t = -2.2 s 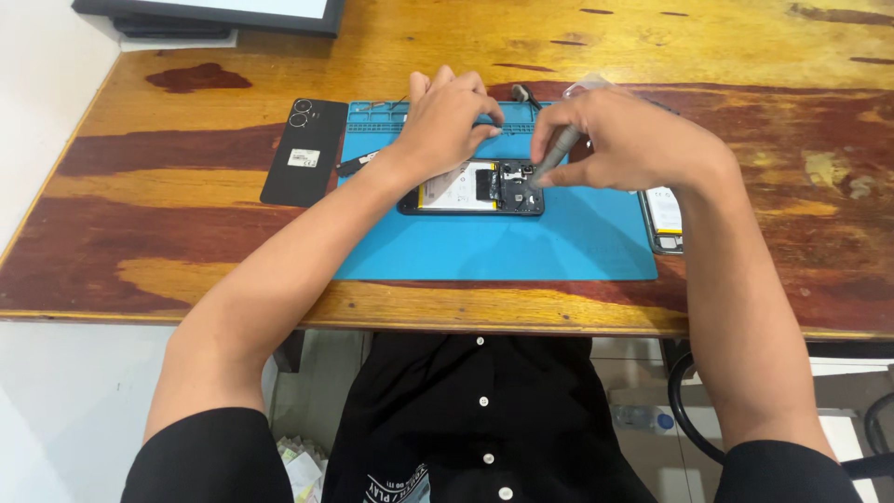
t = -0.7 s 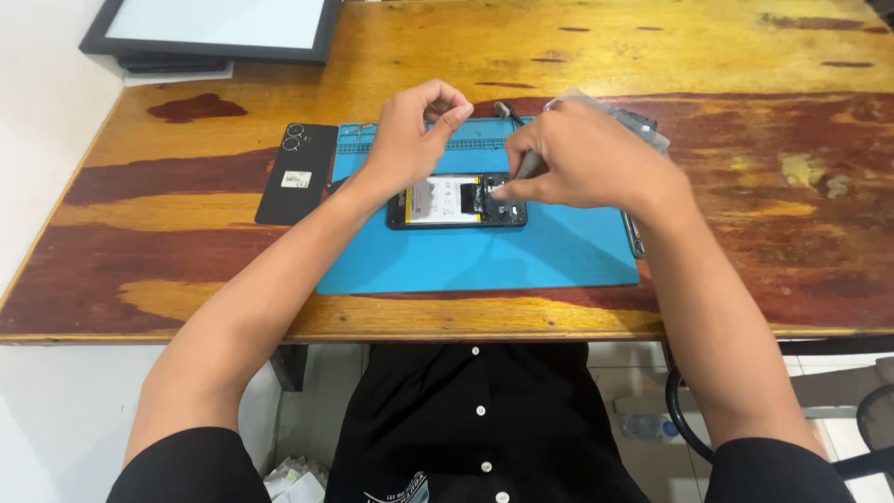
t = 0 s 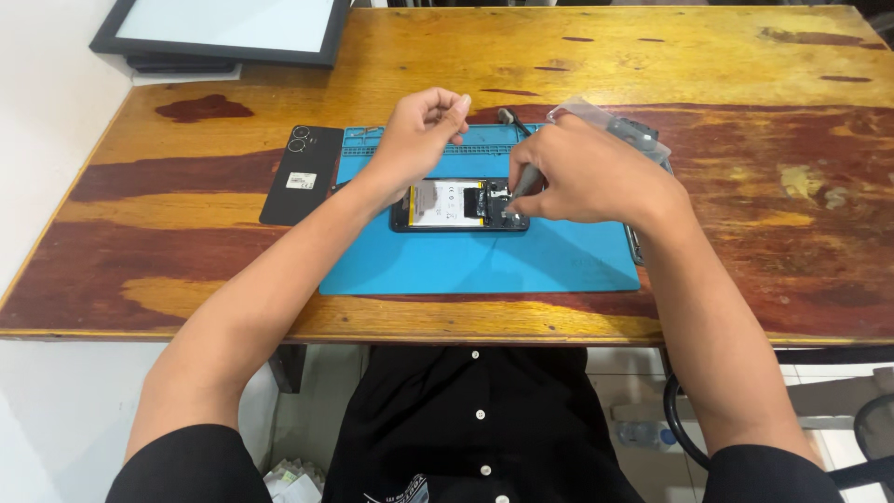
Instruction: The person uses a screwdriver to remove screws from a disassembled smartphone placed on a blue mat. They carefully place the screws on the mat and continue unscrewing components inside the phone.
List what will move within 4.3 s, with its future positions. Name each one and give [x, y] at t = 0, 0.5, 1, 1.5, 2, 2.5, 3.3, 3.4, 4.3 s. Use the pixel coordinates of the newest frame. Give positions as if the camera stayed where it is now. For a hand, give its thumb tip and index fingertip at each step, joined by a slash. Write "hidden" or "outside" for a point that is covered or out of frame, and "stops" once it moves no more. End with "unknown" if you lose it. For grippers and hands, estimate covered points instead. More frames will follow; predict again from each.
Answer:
gray precision screwdriver: [527, 180] [533, 105] [528, 108] [525, 111] [527, 110] [530, 111] [542, 115] [543, 117] [534, 133]
left hand: [468, 102]/[468, 117] [457, 95]/[458, 120] [463, 96]/[469, 121] [463, 93]/[468, 120] [464, 95]/[470, 120] [469, 101]/[472, 126] [485, 124]/[491, 148] [486, 126]/[497, 157] [502, 158]/[504, 181]
right hand: [515, 210]/[522, 193] [509, 113]/[523, 98] [505, 116]/[517, 102] [504, 119]/[516, 102] [505, 118]/[518, 103] [505, 117]/[521, 103] [521, 120]/[542, 105] [523, 124]/[542, 108] [511, 151]/[529, 132]

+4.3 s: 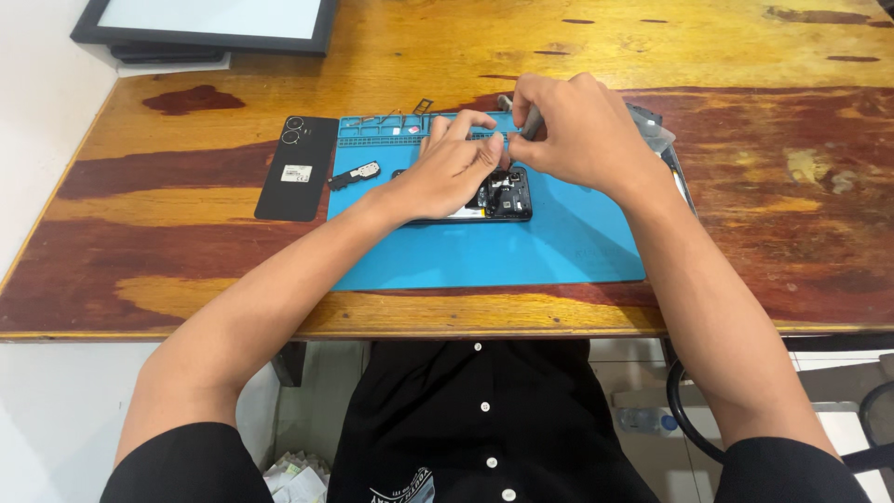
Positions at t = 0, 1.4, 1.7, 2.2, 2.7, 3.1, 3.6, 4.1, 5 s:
left hand: [500, 150]/[502, 173] [498, 148]/[504, 171] [500, 145]/[501, 169] [501, 145]/[502, 168] [498, 145]/[503, 169] [497, 144]/[504, 170] [497, 146]/[503, 170] [497, 149]/[502, 170] [473, 141]/[485, 143]
right hand: [508, 142]/[526, 122] [514, 143]/[528, 124] [513, 146]/[525, 127] [511, 144]/[523, 125] [511, 143]/[526, 126] [513, 144]/[526, 125] [517, 151]/[518, 126] [511, 136]/[508, 113] [510, 139]/[505, 105]

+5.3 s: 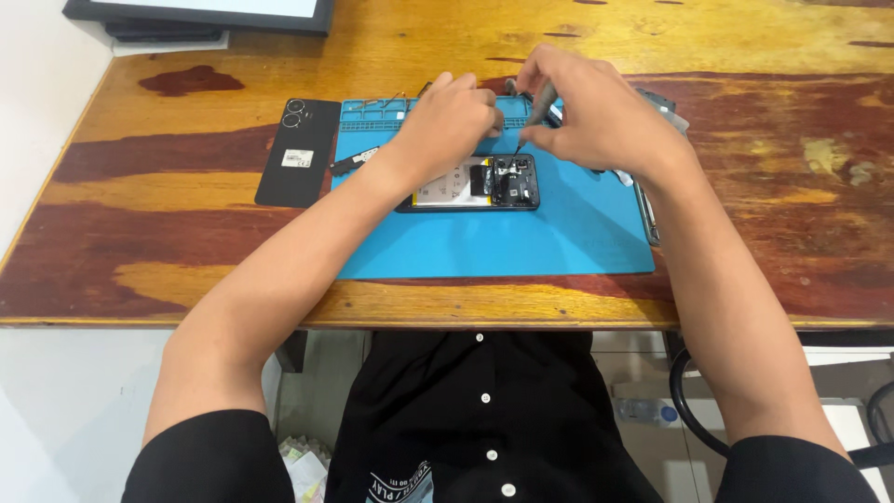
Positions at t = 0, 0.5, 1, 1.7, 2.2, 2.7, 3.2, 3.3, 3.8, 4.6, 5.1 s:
gray precision screwdriver: [539, 109] [541, 102] [534, 102] [529, 106] [519, 88] [508, 126] [545, 90] [544, 96] [546, 103] [544, 98] [536, 109]
left hand: [489, 131]/[490, 131] [496, 126]/[490, 116] [487, 112]/[484, 102] [484, 92]/[473, 86] [479, 96]/[477, 88] [487, 92]/[474, 89] [489, 96]/[475, 93] stops
right hand: [521, 132]/[532, 90] [516, 121]/[535, 101] [506, 124]/[536, 99] [502, 107]/[549, 95] [492, 109]/[525, 78] [500, 147]/[510, 136] [528, 75]/[523, 82] [533, 73]/[522, 104] [535, 75]/[531, 109] [523, 116]/[524, 90] [520, 120]/[532, 101]

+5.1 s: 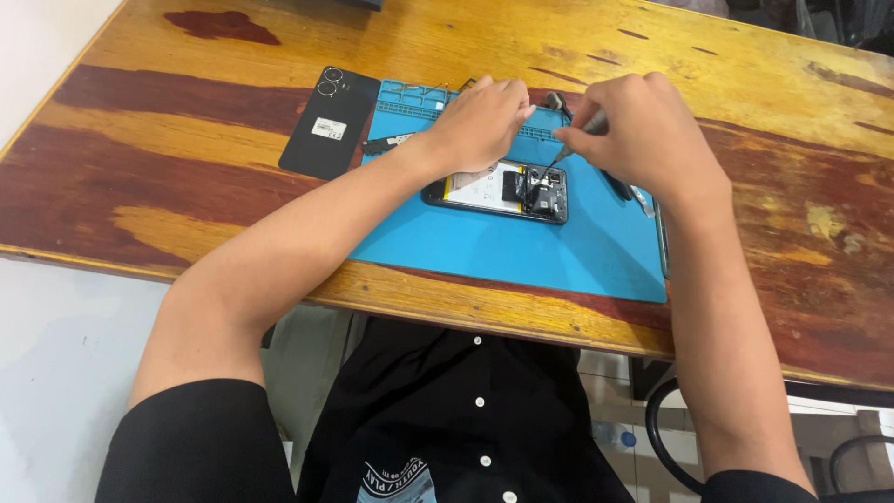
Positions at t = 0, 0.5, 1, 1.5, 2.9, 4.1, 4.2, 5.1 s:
gray precision screwdriver: [584, 131] [569, 127] [580, 126] [610, 83] [600, 91] stops
left hand: [529, 111]/[516, 110] [528, 107]/[517, 103] [532, 91]/[521, 110] [522, 67]/[519, 103] [523, 73]/[524, 101] stops
right hand: [566, 139]/[581, 122] [546, 126]/[556, 93] [556, 113]/[580, 101] [590, 73]/[619, 66] [572, 83]/[597, 83] stops

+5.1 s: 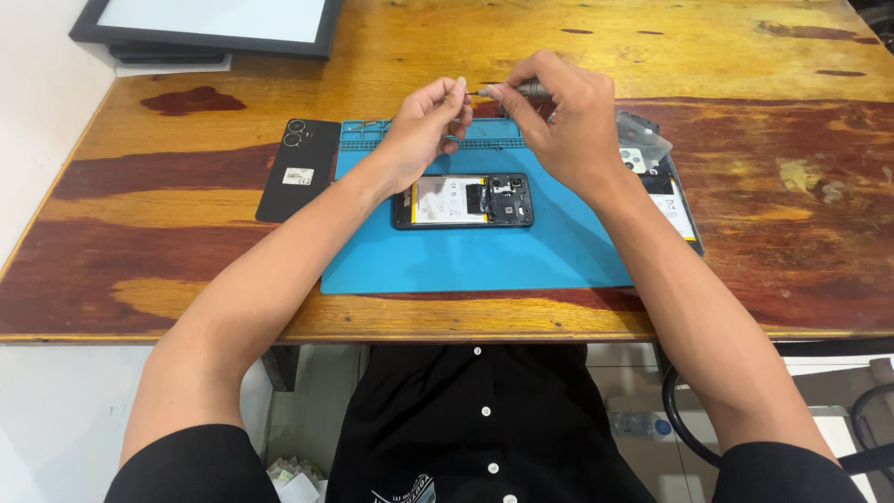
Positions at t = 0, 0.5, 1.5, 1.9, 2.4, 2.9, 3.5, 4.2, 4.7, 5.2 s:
gray precision screwdriver: [517, 91] [521, 90] [522, 100] [449, 100] [404, 116] [401, 116] [395, 124] [397, 124] [404, 117] [410, 131]
left hand: [460, 85]/[465, 108] [468, 91]/[467, 101] [474, 138]/[471, 130] [419, 156]/[417, 146] [390, 186]/[402, 171] [390, 185]/[402, 169] [393, 182]/[400, 168] [397, 184]/[403, 171] [368, 151]/[384, 146] [359, 151]/[367, 131]
right hand: [495, 86]/[513, 85] [496, 82]/[521, 86] [509, 61]/[536, 68] [422, 80]/[447, 74] [382, 105]/[391, 89] [378, 118]/[384, 99] [365, 125]/[385, 109] [373, 126]/[390, 109] [397, 144]/[388, 121] [421, 144]/[410, 124]

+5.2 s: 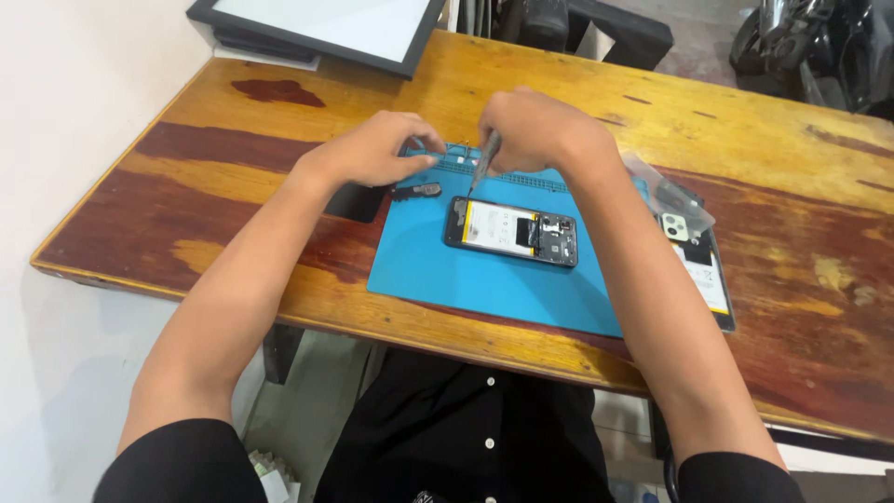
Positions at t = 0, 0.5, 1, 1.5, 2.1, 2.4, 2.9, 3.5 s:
left hand: [431, 166]/[440, 149] [444, 216]/[460, 172] [450, 222]/[460, 184] [457, 223]/[467, 183] [452, 227]/[463, 184] [452, 228]/[466, 183] [456, 221]/[483, 162] [448, 186]/[474, 171]
right hand: [493, 172]/[486, 151] [478, 172]/[484, 143] [482, 167]/[484, 146] [474, 170]/[450, 153] [479, 176]/[499, 161] [470, 163]/[493, 148] [468, 164]/[506, 161] [471, 170]/[491, 147]

